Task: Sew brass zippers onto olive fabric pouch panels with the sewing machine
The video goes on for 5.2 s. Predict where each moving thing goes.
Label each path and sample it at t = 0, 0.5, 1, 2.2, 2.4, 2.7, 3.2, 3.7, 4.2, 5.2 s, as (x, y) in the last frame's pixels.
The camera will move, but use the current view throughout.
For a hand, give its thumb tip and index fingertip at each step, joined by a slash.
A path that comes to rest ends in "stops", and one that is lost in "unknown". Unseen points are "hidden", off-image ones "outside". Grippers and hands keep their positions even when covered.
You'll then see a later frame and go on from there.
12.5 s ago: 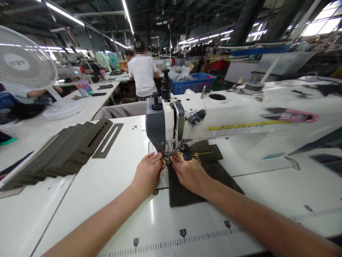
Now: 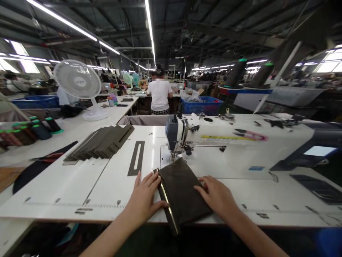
olive pouch panel with brass zipper: (183, 193) (193, 194) (195, 187) (200, 188) (196, 189) (197, 187) (195, 189) (194, 187) (199, 193) (198, 184)
olive slotted zipper trim strip: (137, 158) (137, 158) (137, 158) (137, 158) (137, 158) (137, 158) (150, 175) (159, 187) (177, 196) (175, 187)
left hand: (166, 201)/(162, 177) (174, 185)/(176, 192) unknown
right hand: (198, 185)/(200, 183) (210, 184)/(204, 186) (207, 178)/(208, 180) (205, 159)/(204, 160) (196, 169)/(193, 159) (186, 184)/(180, 170) (184, 183)/(179, 172) (183, 181)/(175, 167) (185, 189)/(177, 171) (180, 180)/(175, 165)

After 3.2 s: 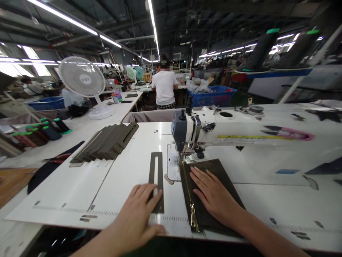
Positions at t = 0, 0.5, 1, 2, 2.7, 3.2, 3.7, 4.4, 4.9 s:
olive pouch panel with brass zipper: (208, 196) (208, 195) (214, 203) (212, 190) (212, 193) (210, 183) (209, 182) (210, 186) (207, 183)
olive slotted zipper trim strip: (156, 178) (167, 192) (187, 204) (184, 193) (187, 193) (188, 184) (189, 184) (189, 190) (188, 186)
left hand: (161, 219)/(161, 184) (158, 203)/(169, 184) (176, 184)/(184, 177) (178, 184)/(186, 176) (181, 183)/(188, 177) (182, 174)/(186, 169) (183, 172)/(187, 168) stops
right hand: (195, 189)/(189, 175) (193, 187)/(184, 170) (197, 196)/(186, 176) (190, 187)/(183, 168) (194, 191)/(184, 172) (196, 182)/(184, 166) (196, 181)/(185, 166) (195, 181)/(185, 165) (193, 178)/(186, 163)

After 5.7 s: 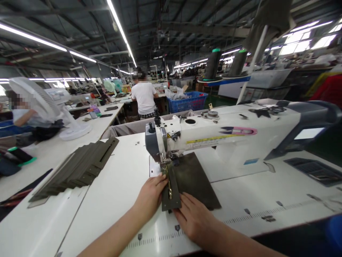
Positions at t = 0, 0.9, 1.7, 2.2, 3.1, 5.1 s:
olive pouch panel with brass zipper: (190, 182) (190, 183) (186, 171) (185, 168) (186, 168) (187, 165)
olive slotted zipper trim strip: (169, 185) (170, 185) (169, 174) (167, 172) (167, 171) (168, 167)
left hand: (161, 190)/(170, 182) (165, 192)/(171, 188) (166, 179)/(169, 175) (163, 178)/(167, 176) (163, 186)/(165, 181) (168, 184)/(169, 186)
right hand: (177, 215)/(172, 210) (177, 213)/(171, 209) (173, 188)/(169, 188) (169, 182)/(167, 181) (171, 176)/(166, 177) (172, 163)/(174, 166)

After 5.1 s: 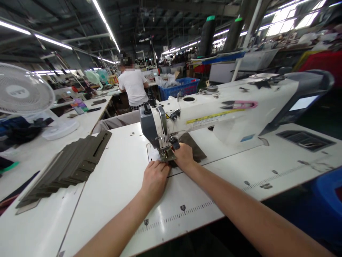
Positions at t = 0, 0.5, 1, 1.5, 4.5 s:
olive pouch panel with brass zipper: (186, 148) (183, 152) (182, 150) (180, 148) (191, 160)
olive slotted zipper trim strip: (167, 153) (168, 158) (167, 156) (166, 153) (188, 156)
left hand: (168, 170)/(170, 171) (164, 173)/(169, 169) (164, 166)/(168, 163) (163, 162)/(165, 159) (197, 191)/(204, 180)
right hand: (171, 149)/(173, 152) (176, 176)/(172, 176) (174, 170)/(171, 169) (174, 161)/(169, 158) unknown

